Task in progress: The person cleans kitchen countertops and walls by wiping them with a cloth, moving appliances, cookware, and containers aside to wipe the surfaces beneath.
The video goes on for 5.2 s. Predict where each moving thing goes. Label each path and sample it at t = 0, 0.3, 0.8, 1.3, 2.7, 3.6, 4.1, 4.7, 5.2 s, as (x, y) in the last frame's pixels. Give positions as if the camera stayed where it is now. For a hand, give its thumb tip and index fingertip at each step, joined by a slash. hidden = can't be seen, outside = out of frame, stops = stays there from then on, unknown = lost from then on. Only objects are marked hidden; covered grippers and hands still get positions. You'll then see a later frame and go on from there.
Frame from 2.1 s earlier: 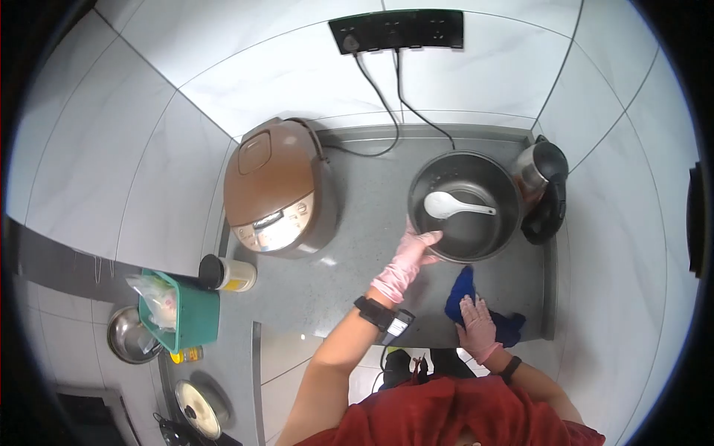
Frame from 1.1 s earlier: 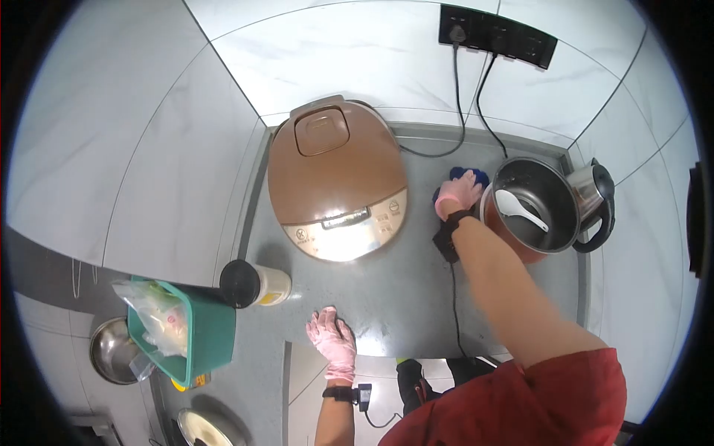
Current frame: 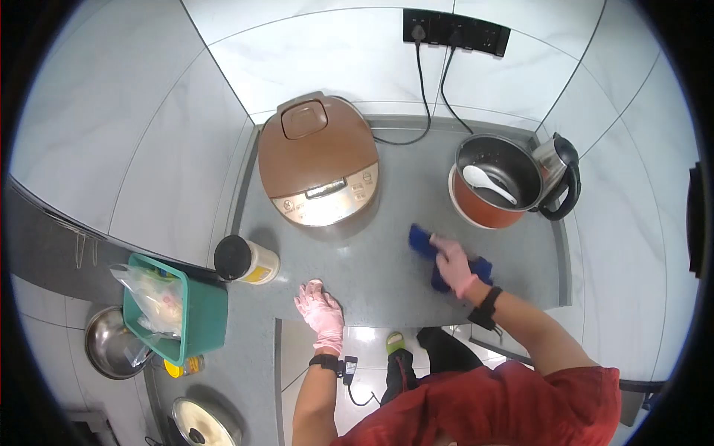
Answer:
blue cleaning cloth: (448, 261) (394, 179) (409, 231) (478, 298) (446, 285) (369, 263) (379, 299) (280, 244) (340, 251)
brown rice cooker: (320, 163) (320, 163) (320, 163) (320, 163) (320, 163) (320, 163) (320, 163) (320, 163) (355, 155)
left hand: (325, 294)/(319, 281) (324, 294)/(318, 279) (325, 294)/(317, 278) (322, 315)/(318, 298) (296, 386)/(300, 385) (294, 400)/(298, 396) (317, 393)/(318, 389) (325, 384)/(325, 381) (316, 388)/(315, 384)
right hand: (439, 253)/(433, 236) (382, 153)/(381, 134) (388, 226)/(382, 211) (500, 284)/(501, 262) (454, 286)/(459, 270) (369, 265)/(373, 241) (381, 308)/(381, 286) (277, 232)/(281, 213) (349, 236)/(348, 214)

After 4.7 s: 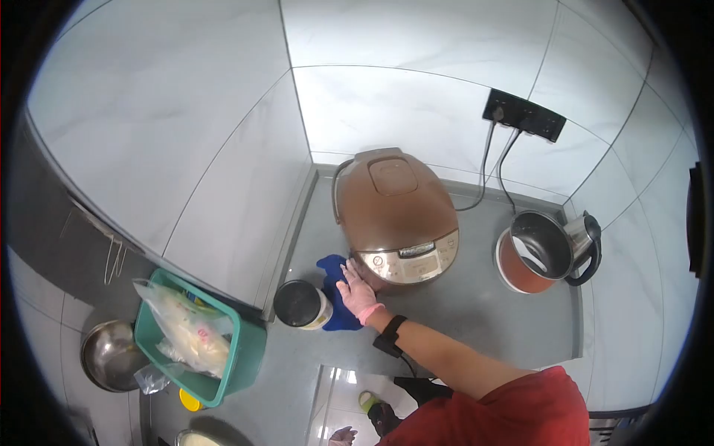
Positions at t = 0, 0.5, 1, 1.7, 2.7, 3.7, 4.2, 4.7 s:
blue cleaning cloth: (338, 292) (401, 307) (366, 260) (345, 196) hidden (298, 166) (296, 188) (297, 179)
brown rice cooker: (396, 217) (423, 217) (432, 207) stops
right hand: (338, 281)/(343, 262) (412, 293)/(414, 272) (359, 270)/(364, 245) (331, 194)/(341, 182) unknown

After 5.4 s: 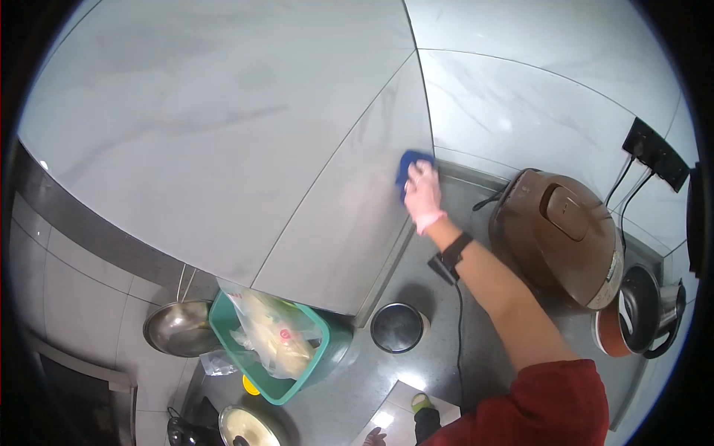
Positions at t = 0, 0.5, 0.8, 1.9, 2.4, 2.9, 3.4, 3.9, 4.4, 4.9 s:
blue cleaning cloth: (414, 175) (416, 161) (420, 152) (444, 160) (497, 112) (438, 186) (429, 243) (458, 344) (542, 330) (522, 373)
left hand: (372, 431)/(371, 427) (368, 429)/(370, 427) (370, 428)/(372, 426) (382, 402)/(380, 400) (380, 409)/(377, 410) (380, 419)/(378, 424) (378, 421)/(378, 421) (377, 422)/(380, 416) (397, 412)/(401, 403) (474, 379)/(481, 363)
right hand: (411, 181)/(409, 165) (414, 171)/(414, 154) (416, 152)/(417, 138) (441, 158)/(443, 153) (511, 117)/(518, 110) (439, 158)/(444, 155) (417, 243)/(424, 229) (461, 358)/(456, 346) (530, 344)/(543, 329) (518, 387)/(520, 370)

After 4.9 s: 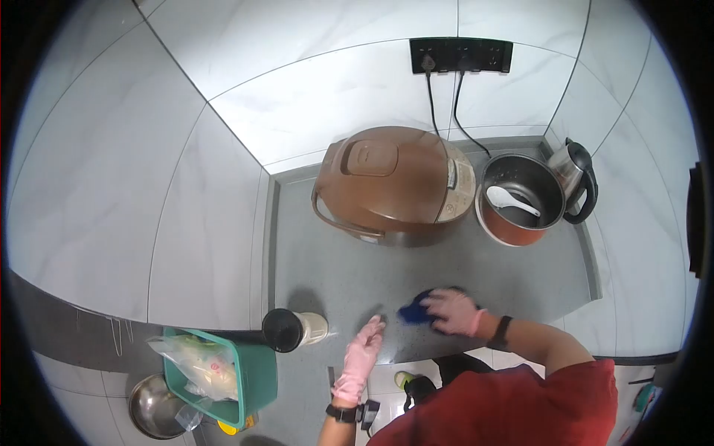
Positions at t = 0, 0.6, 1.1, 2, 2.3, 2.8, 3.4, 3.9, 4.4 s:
blue cleaning cloth: (430, 307) (444, 251) (430, 275) (404, 189) (421, 190) (454, 185) (449, 202) (487, 331) (572, 291)
brown rice cooker: (394, 186) (380, 190) (333, 217) stops
left hand: (378, 334)/(376, 317) (387, 340)/(391, 328) (370, 355)/(372, 343) (365, 361)/(365, 356) (355, 383)/(354, 378) (364, 378)/(366, 374) (360, 390)/(360, 385) (355, 422)/(354, 414) outside/(380, 440)
right hand: (434, 320)/(426, 306) (447, 233)/(448, 220) (428, 258)/(430, 245) (393, 182)/(394, 174) (408, 180)/(412, 173) (449, 172)/(454, 164) (443, 195)/(447, 192) (483, 329)/(485, 320) (569, 278)/(572, 257)

